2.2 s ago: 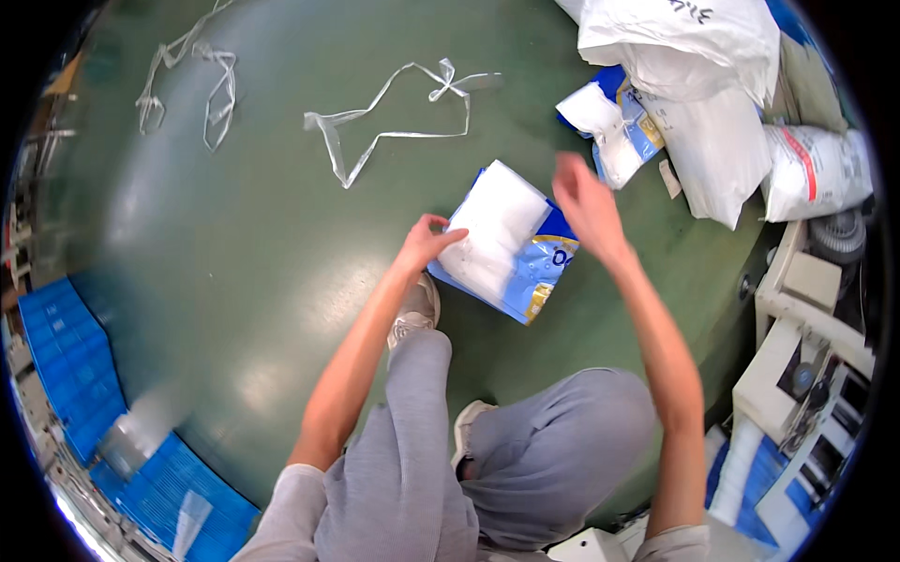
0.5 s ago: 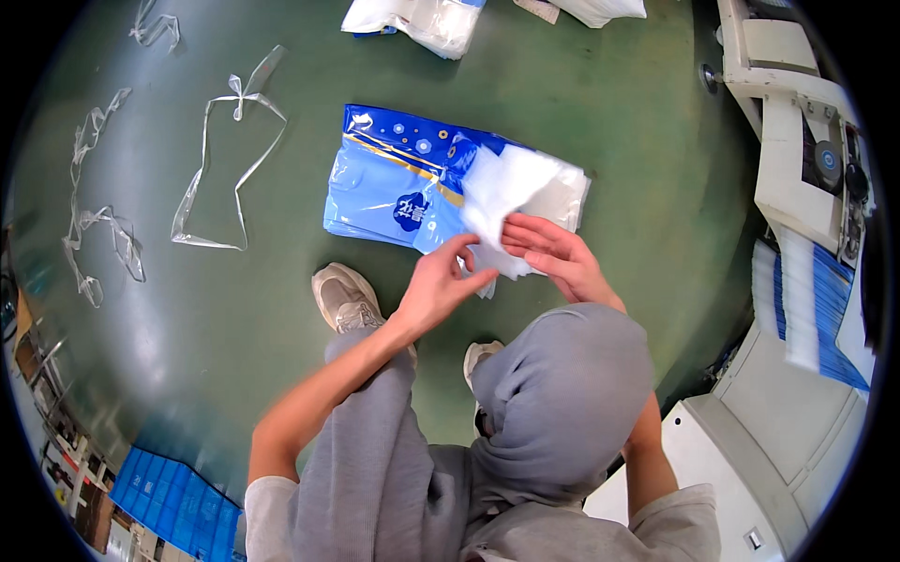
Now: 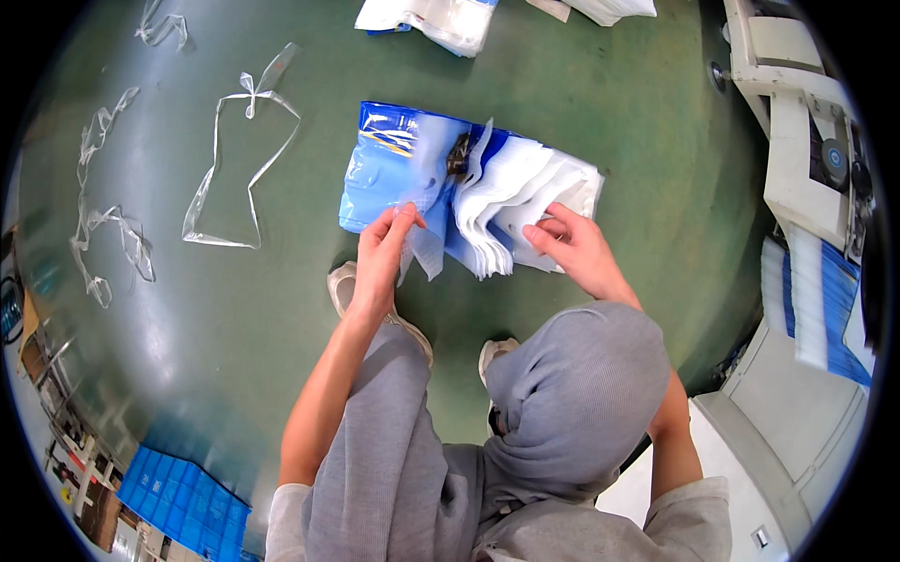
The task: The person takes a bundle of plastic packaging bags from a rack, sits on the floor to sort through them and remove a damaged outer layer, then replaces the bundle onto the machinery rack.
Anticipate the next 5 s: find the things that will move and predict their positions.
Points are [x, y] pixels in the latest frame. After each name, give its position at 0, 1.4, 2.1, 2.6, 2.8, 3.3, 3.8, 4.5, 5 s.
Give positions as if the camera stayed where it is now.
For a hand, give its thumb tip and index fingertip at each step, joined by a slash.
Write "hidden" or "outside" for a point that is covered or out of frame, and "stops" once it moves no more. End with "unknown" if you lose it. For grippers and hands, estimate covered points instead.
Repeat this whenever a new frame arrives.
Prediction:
bundle of blue and white plastic packaging bags: [467, 185] [476, 186] [480, 192] [481, 196] [480, 191] [481, 198] [455, 191] [473, 198] [469, 198]
left hand: [415, 212]/[428, 222] [384, 189]/[391, 189] [395, 195]/[399, 201] [433, 214]/[430, 223] [461, 222]/[451, 226] [389, 199]/[395, 209] [352, 203]/[351, 203] [540, 291]/[524, 262] [524, 298]/[523, 258]
right hand: [527, 235]/[531, 211] [532, 244]/[531, 220] [530, 243]/[536, 219] [555, 250]/[558, 242] [515, 269]/[499, 238] [537, 254]/[547, 230] [575, 241]/[590, 230] [536, 253]/[545, 221] [542, 251]/[541, 226]

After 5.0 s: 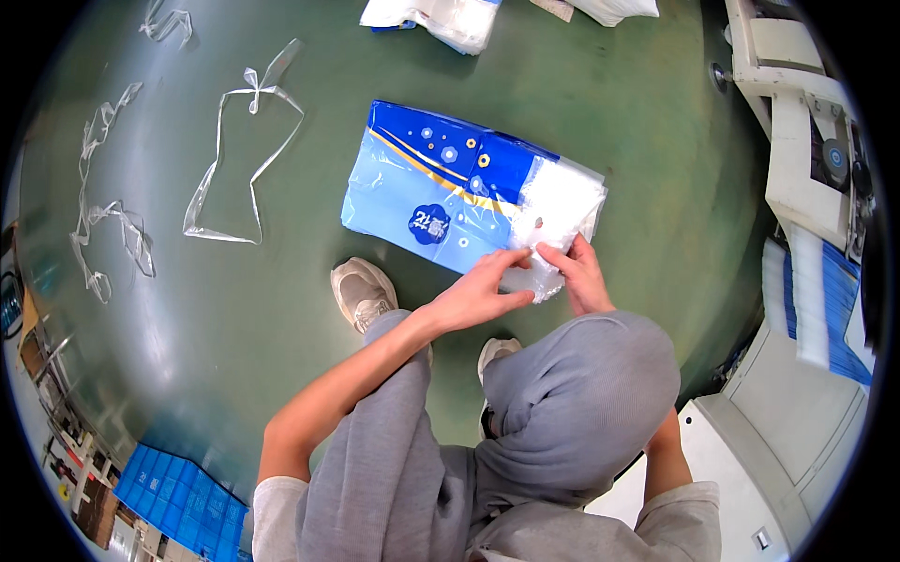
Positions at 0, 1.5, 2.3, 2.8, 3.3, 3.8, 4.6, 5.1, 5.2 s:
bundle of blue and white plastic packaging bags: [471, 194] [459, 194] [501, 351] outside outside [670, 549] [581, 488] outside outside
left hand: [527, 294]/[525, 255] [272, 317]/[270, 295] [439, 377]/[471, 326] [285, 328]/[254, 298] [296, 328]/[264, 308] [290, 328]/[265, 310] [253, 325]/[241, 314] [272, 333]/[262, 320] [273, 334]/[263, 320]
right hand: [544, 247]/[543, 223] [511, 230]/[503, 223] [586, 402]/[566, 373] unknown

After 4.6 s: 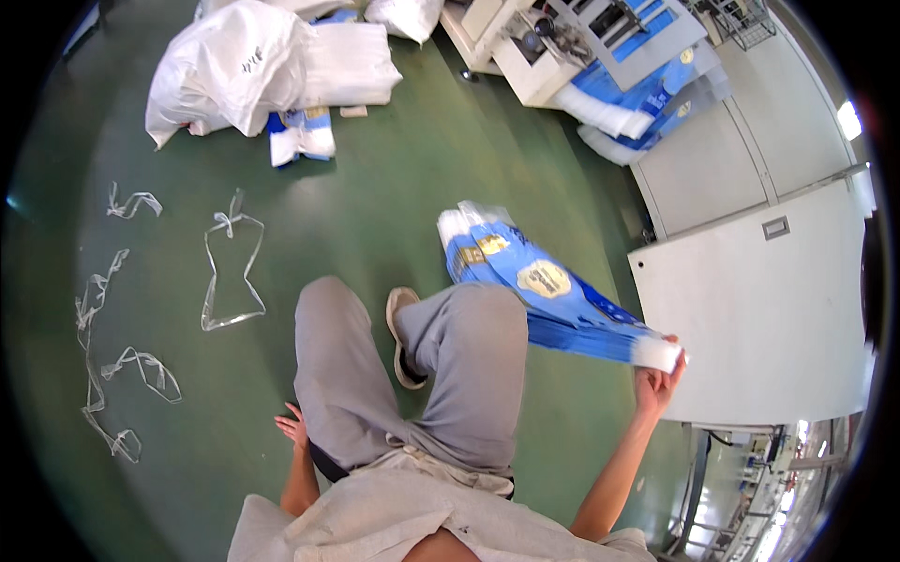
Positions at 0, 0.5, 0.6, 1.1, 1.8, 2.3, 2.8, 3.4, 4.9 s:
bundle of blue and white plastic packaging bags: [551, 292] [637, 393] [642, 382] [588, 291] [605, 277] [611, 244] [588, 151] [559, 180] [801, 426]
left hand: [279, 418]/[266, 408] [297, 415]/[285, 406] [298, 415]/[285, 407] [296, 414]/[282, 406] [298, 415]/[282, 408] [260, 345]/[247, 334] [499, 183]/[439, 110] [480, 258]/[449, 209] [298, 418]/[282, 406]
right hand: [689, 354]/[682, 339] [770, 357]/[767, 332] [767, 326]/[762, 304] [762, 302]/[755, 275] [770, 264]/[761, 233] [780, 220]/[731, 169] [817, 172]/[729, 76] [769, 112]/[692, 50] [844, 265]/[850, 261]

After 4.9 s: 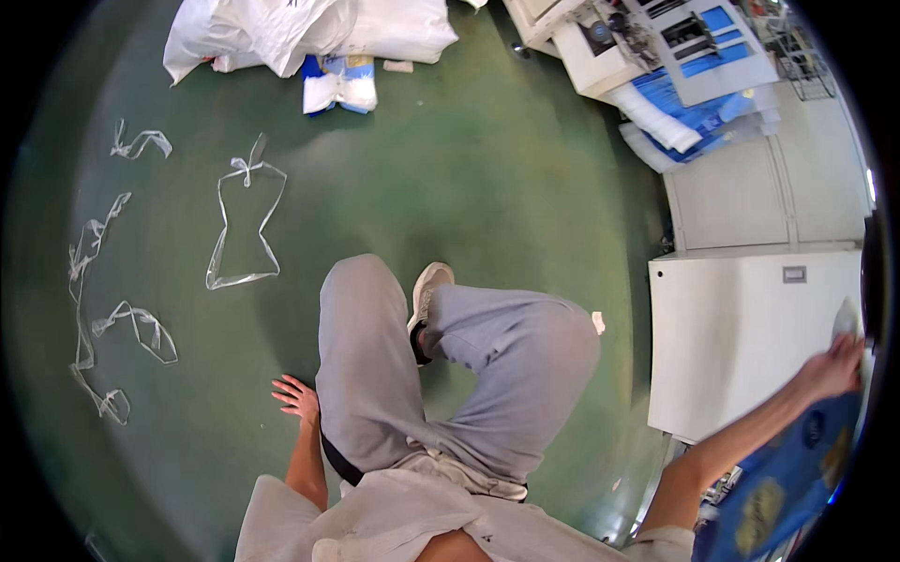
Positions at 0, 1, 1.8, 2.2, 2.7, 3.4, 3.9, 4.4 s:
bundle of blue and white plastic packaging bags: [785, 471] [538, 303] [585, 149] [610, 193] [693, 417] [461, 216] [571, 353] [573, 263]
right hand: [853, 341]/[858, 338] [630, 331]/[609, 353] [767, 127]/[745, 104] [760, 295]/[759, 263] [811, 416]/[806, 393] [479, 350]/[478, 339] [642, 334]/[624, 352] [709, 193]/[696, 195]

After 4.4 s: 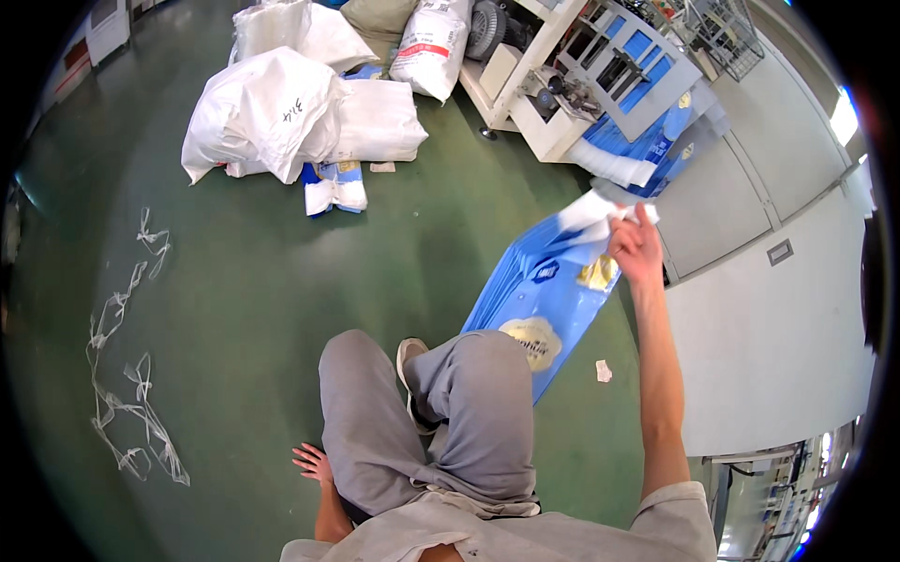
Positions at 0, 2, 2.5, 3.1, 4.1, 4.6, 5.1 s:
bundle of blue and white plastic packaging bags: [537, 302] [494, 342] [569, 318] [588, 244] [679, 180] [451, 292] [531, 300]
left hand: [321, 453]/[301, 442] [309, 459]/[292, 451] [303, 451]/[285, 443] [297, 455]/[279, 446] [310, 467]/[289, 458] [321, 458]/[296, 450] [308, 455]/[292, 450]
right hand: [641, 203]/[627, 209] [533, 428]/[525, 449] [631, 221]/[614, 232] [735, 259]/[721, 258] [594, 195]/[611, 191] [510, 401]/[514, 405] [621, 247]/[605, 252]

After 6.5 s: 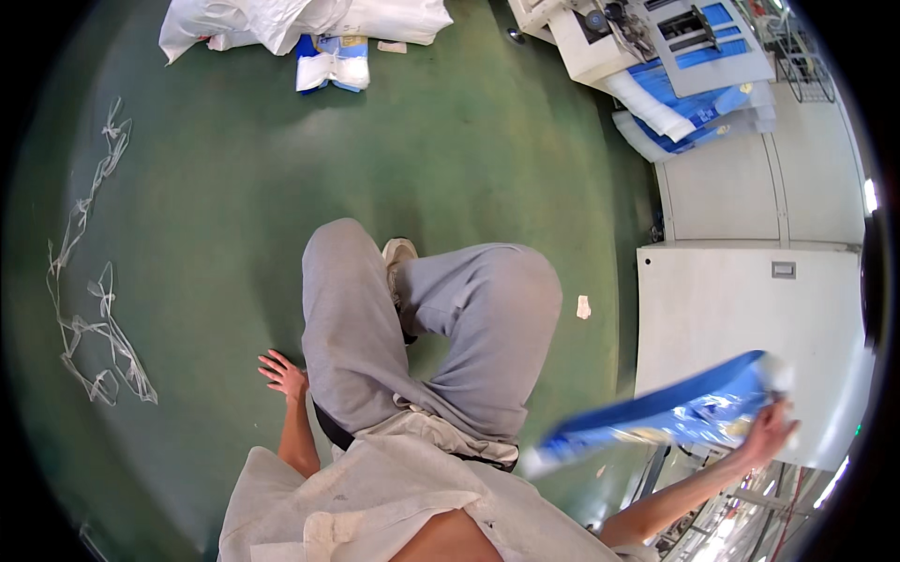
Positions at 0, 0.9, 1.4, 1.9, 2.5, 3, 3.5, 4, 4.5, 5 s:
bundle of blue and white plastic packaging bags: [668, 414] [449, 215] [610, 407] [688, 476] [770, 384] [779, 269] [768, 187] [758, 145] [763, 118] [789, 157]
left hand: [296, 368]/[269, 348] [303, 378]/[264, 360] [662, 522]/[675, 468] [662, 530]/[684, 509] [763, 441]/[762, 382] [773, 319]/[772, 271] [767, 223]/[758, 211] [767, 175]/[759, 166] [768, 146]/[758, 135] [807, 187]/[794, 155]
right hand: [792, 414]/[787, 391] [529, 330]/[527, 313] [657, 480]/[648, 465] [675, 532]/[669, 515] [769, 393]/[764, 395] [793, 303]/[784, 292] [793, 213]/[784, 201] [784, 187]/[769, 169] [776, 142]/[775, 126] [806, 163]/[800, 152]

